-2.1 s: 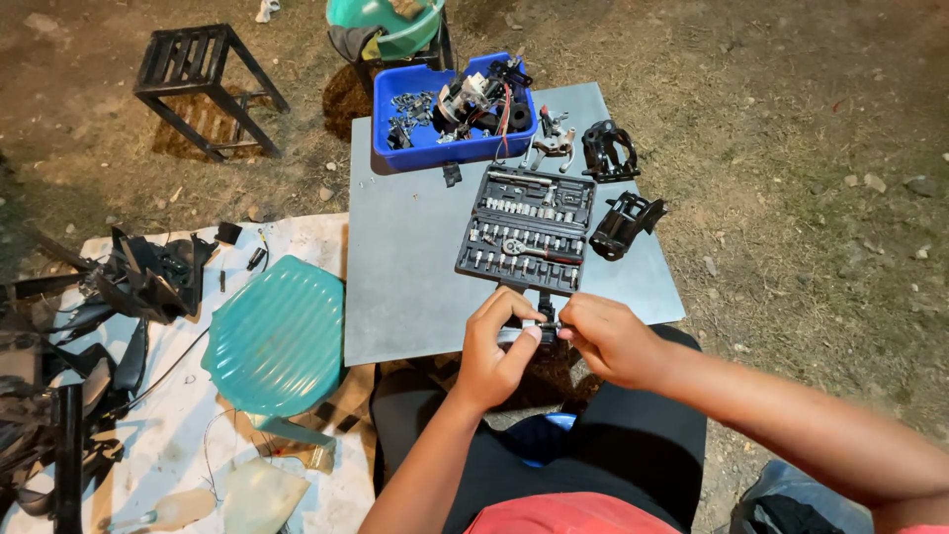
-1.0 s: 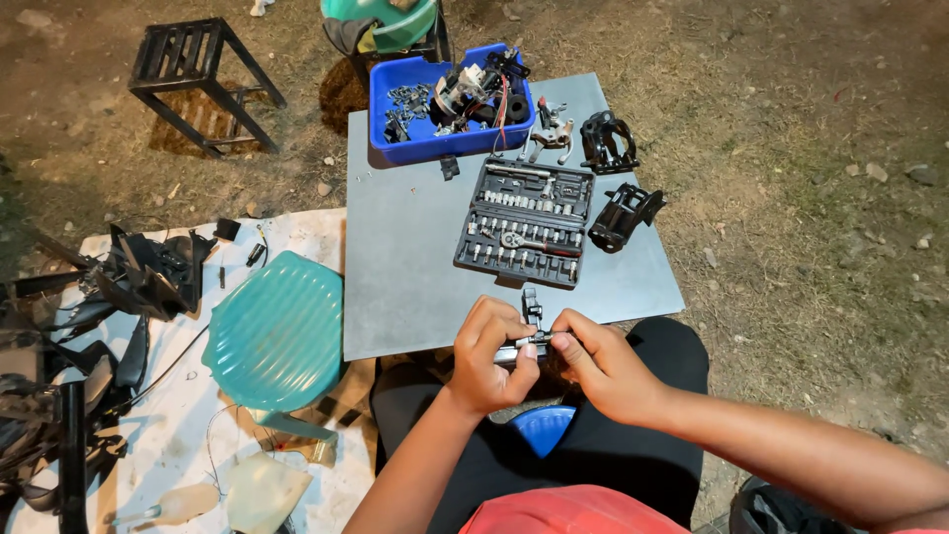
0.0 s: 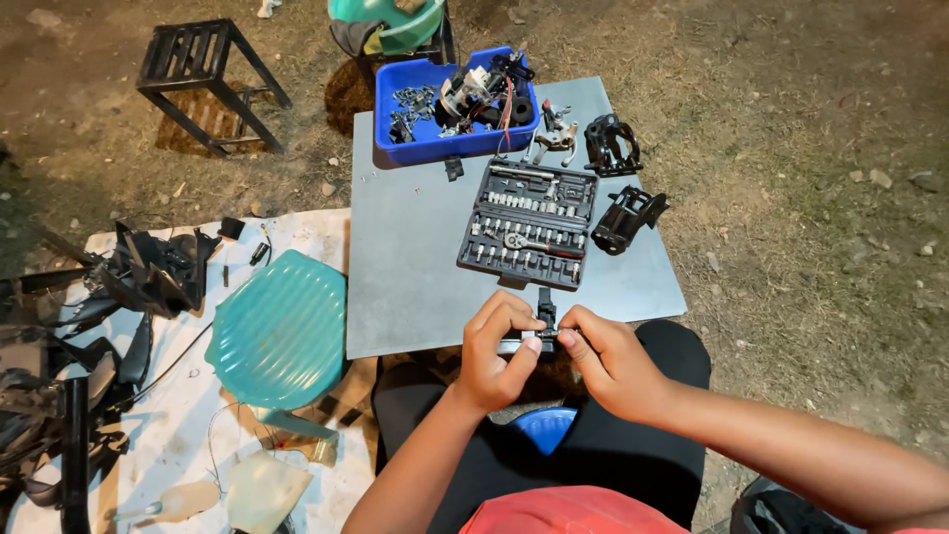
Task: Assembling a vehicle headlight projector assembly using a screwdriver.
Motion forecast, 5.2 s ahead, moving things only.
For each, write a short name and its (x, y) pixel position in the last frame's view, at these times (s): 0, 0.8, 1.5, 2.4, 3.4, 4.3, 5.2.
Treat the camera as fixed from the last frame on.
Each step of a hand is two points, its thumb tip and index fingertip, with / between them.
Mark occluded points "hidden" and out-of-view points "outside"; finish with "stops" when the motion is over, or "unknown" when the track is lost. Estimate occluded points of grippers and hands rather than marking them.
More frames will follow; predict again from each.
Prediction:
black plastic projector bracket: (547, 320) (544, 325) (536, 357) (539, 350) (542, 336) (539, 330) (533, 320)
silver metal projector module with fan: (513, 346) (508, 343) (508, 359) (515, 358) (505, 333) (503, 327) (499, 324)
slim metal socket driver with bar handle: (553, 334) (550, 335) hidden (567, 278) (570, 289) (566, 287) (573, 335)
left hand: (533, 342)/(531, 331) (528, 343)/(527, 334) (515, 324)/(532, 333) (530, 324)/(533, 324) (537, 327)/(533, 326) (531, 320)/(528, 321) (533, 316)/(527, 312)
right hand: (561, 334)/(567, 342) (555, 339)/(563, 339) (556, 347)/(565, 335) (578, 326)/(554, 317) (565, 331)/(588, 284) (567, 321)/(558, 314) (575, 328)/(554, 297)

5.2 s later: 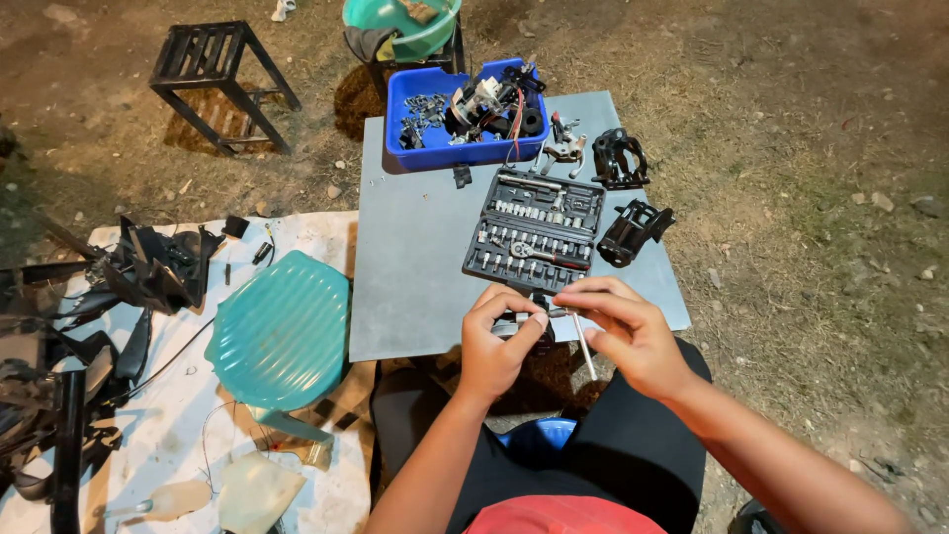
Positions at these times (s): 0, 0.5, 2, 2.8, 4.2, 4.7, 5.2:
black plastic projector bracket: (541, 323) (540, 313) (527, 297) (535, 296) (535, 310) (525, 312) (524, 304)
silver metal projector module with fan: (507, 326) (510, 329) (504, 283) (510, 302) (507, 310) (502, 313) (489, 292)
slim metal socket driver with bar handle: (581, 340) (568, 313) (578, 287) (559, 267) (543, 288) (567, 287) (554, 314)
left hand: (542, 319)/(535, 315) (542, 317)/(536, 312) (535, 279)/(528, 274) (510, 272)/(523, 271) (517, 278)/(521, 280) (514, 280)/(520, 287) (510, 275)/(506, 284)
right hand: (584, 333)/(564, 301) (574, 321)/(566, 307) (558, 279)/(551, 277) (556, 276)/(551, 266) (557, 298)/(554, 295) (566, 294)/(569, 278) (553, 284)/(554, 284)

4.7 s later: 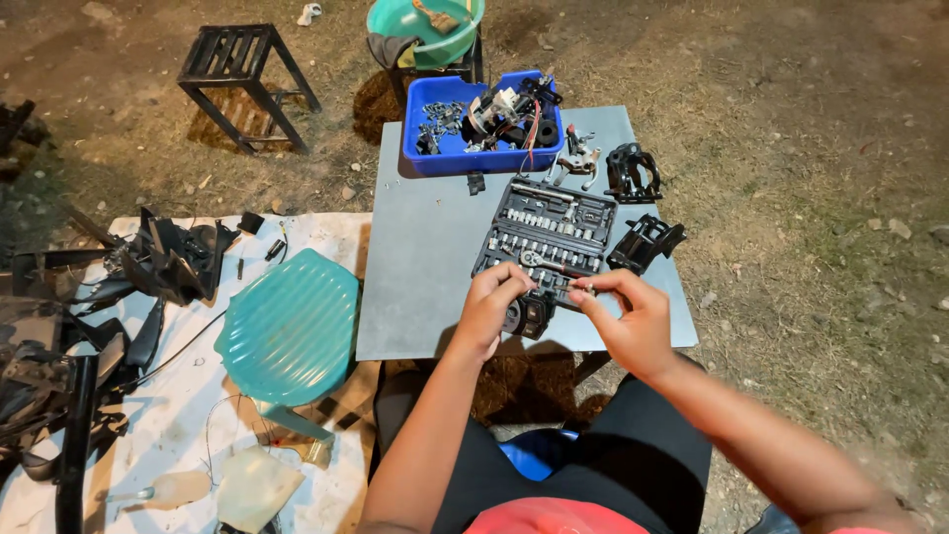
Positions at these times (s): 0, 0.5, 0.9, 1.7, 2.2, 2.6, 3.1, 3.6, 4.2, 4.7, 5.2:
silver metal projector module with fan: (512, 316) (501, 294) (501, 296) (503, 297) (505, 316) (504, 314) (506, 324) (500, 296) (500, 297) (505, 321) (499, 294)
slim metal socket driver with bar handle: (578, 292) (564, 319) (565, 322) (570, 322) (546, 293) (547, 291) (581, 268) (567, 320) (569, 310) (579, 285) (566, 307)
right hand: (577, 299)/(581, 284) (565, 289)/(565, 289) (567, 288)/(569, 293) (566, 290)/(567, 292) (553, 302)/(555, 303) (545, 302)/(552, 292) (561, 310)/(563, 311) (559, 296)/(566, 292) (553, 295)/(561, 290) (569, 291)/(579, 286) (553, 292)/(562, 287)

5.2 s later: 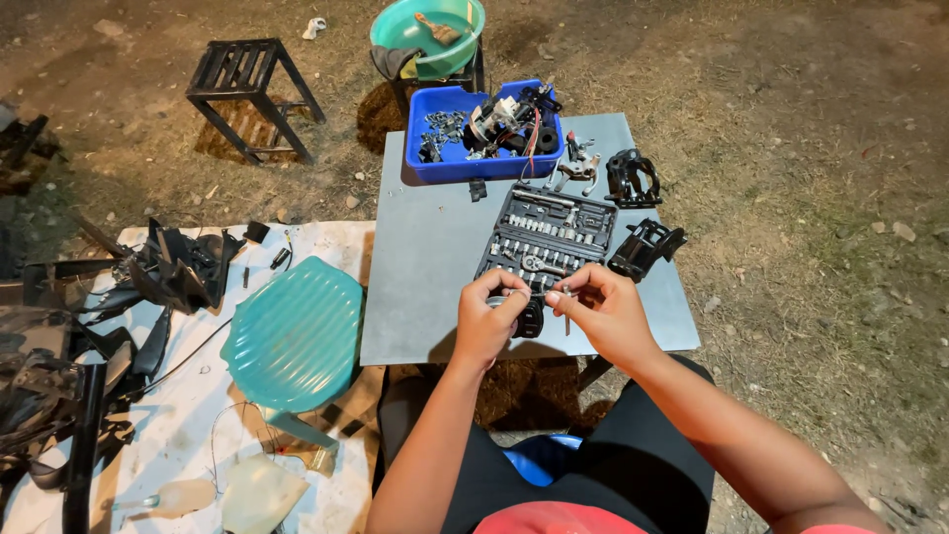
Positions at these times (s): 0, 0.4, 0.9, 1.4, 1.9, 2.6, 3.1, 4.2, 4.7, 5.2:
black plastic projector bracket: (529, 317) (527, 317) (528, 313) (529, 321) (508, 306) (495, 304) (495, 309) (502, 289) stops
silver metal projector module with fan: (500, 301) (501, 304) (501, 305) (511, 322) (487, 313) (466, 299) (464, 311) (461, 328) (487, 324) (490, 322)
slim metal socket driver with bar handle: (566, 313) (576, 272) (562, 286) (550, 297) (534, 303) hidden hidden (544, 294) (564, 326) (570, 311)
left hand: (525, 292)/(524, 296) (523, 292)/(521, 296) (519, 289)/(519, 290) (514, 286)/(518, 292) (488, 285)/(494, 286) (473, 284)/(476, 286) (442, 274)/(460, 290) (424, 275)/(461, 309) (455, 278)/(488, 304) (462, 275)/(495, 300)
right hand: (553, 299)/(563, 294) (545, 310)/(553, 311) (543, 295)/(545, 301) (537, 304)/(547, 308) (527, 305)/(519, 288) (491, 318)/(486, 293) (498, 319)/(494, 298) (533, 293)/(530, 285) (529, 309)/(524, 297) (528, 307)/(528, 297)

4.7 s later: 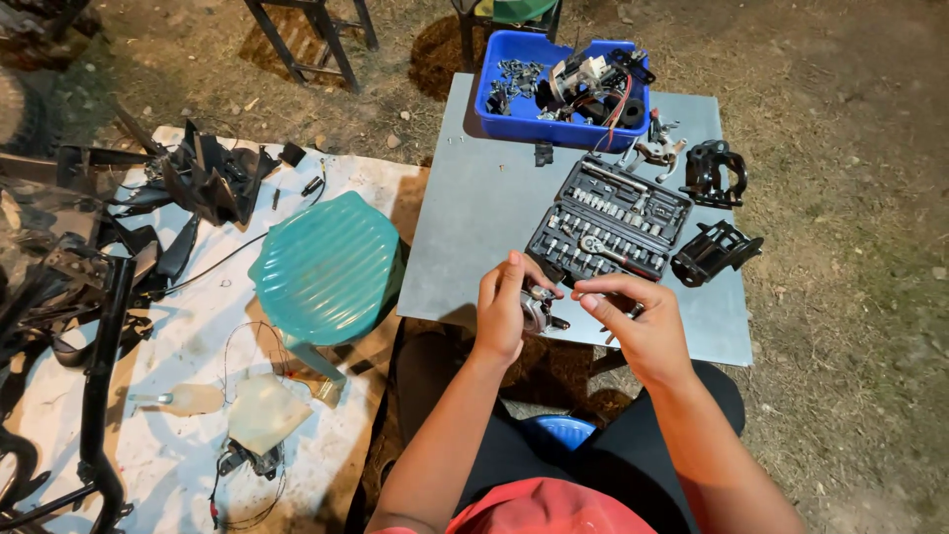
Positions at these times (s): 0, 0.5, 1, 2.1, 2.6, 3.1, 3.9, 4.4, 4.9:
silver metal projector module with fan: (535, 309) (538, 307) (451, 240) (450, 229) (447, 227) (451, 229) (449, 226) (456, 231) (509, 280)
slim metal socket driver with bar handle: (618, 326) (627, 312) (561, 213) hidden hidden hidden hidden hidden (605, 290)
left hand: (511, 254)/(539, 288) (519, 252)/(546, 284) (440, 217)/(445, 218) (421, 205)/(437, 204) (412, 203)/(435, 201) (417, 203)/(440, 200) (419, 200)/(441, 197) (436, 204)/(451, 201) (493, 269)/(497, 247)
right hand: (584, 301)/(580, 288) (582, 299)/(583, 288) (542, 214)/(544, 208) (541, 175)/(544, 167) (518, 200)/(524, 186) (499, 193)/(503, 184) (450, 143)/(450, 142) (494, 197)/(495, 192) (574, 254)/(572, 245)

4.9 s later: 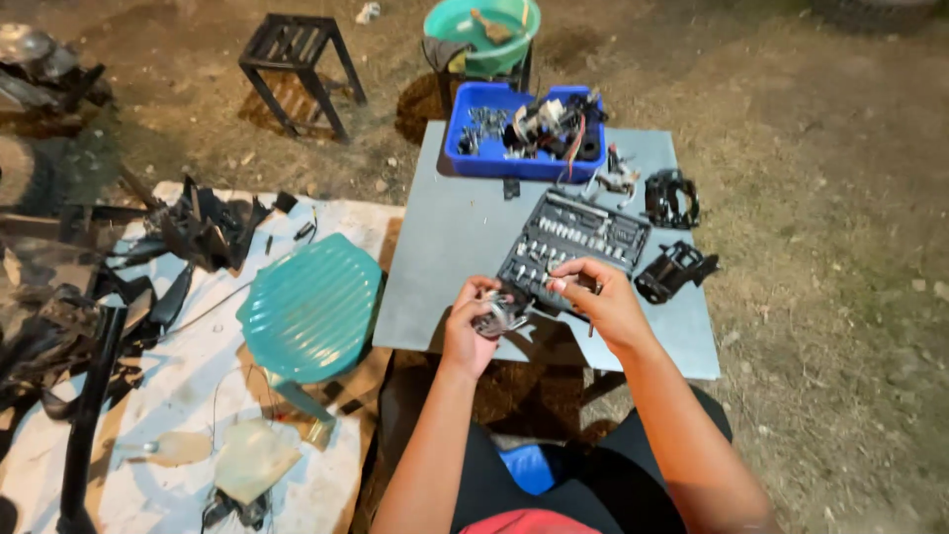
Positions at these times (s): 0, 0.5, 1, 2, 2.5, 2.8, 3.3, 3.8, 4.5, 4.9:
black plastic projector bracket: (515, 298) (515, 298) (515, 298) (513, 299) (514, 305) (508, 304) (498, 302) (495, 302) (486, 308) (474, 296)
silver metal projector module with fan: (498, 314) (514, 329) (489, 311) (486, 314) (482, 310) (483, 311) (479, 309) (477, 310) (467, 310) (459, 304)
slim metal socket driver with bar handle: (590, 320) (612, 314) hidden hidden hidden hidden (526, 309) (523, 312) hidden hidden
left hand: (482, 305)/(486, 283) (520, 317)/(520, 299) (486, 294)/(485, 286) (483, 295)/(484, 285) (483, 292)/(483, 284) (486, 290)/(485, 283) (478, 280)/(481, 279) (477, 281)/(480, 282) (482, 294)/(474, 275) (455, 281)/(461, 267)
right hand: (558, 287)/(556, 279) (585, 312)/(585, 306) (550, 315)/(552, 312) (510, 321)/(532, 290) (502, 326)/(520, 285) (502, 318)/(508, 286) (502, 309)/(508, 301) (498, 313)/(502, 299) (501, 309)/(495, 290) (485, 298)/(486, 292)

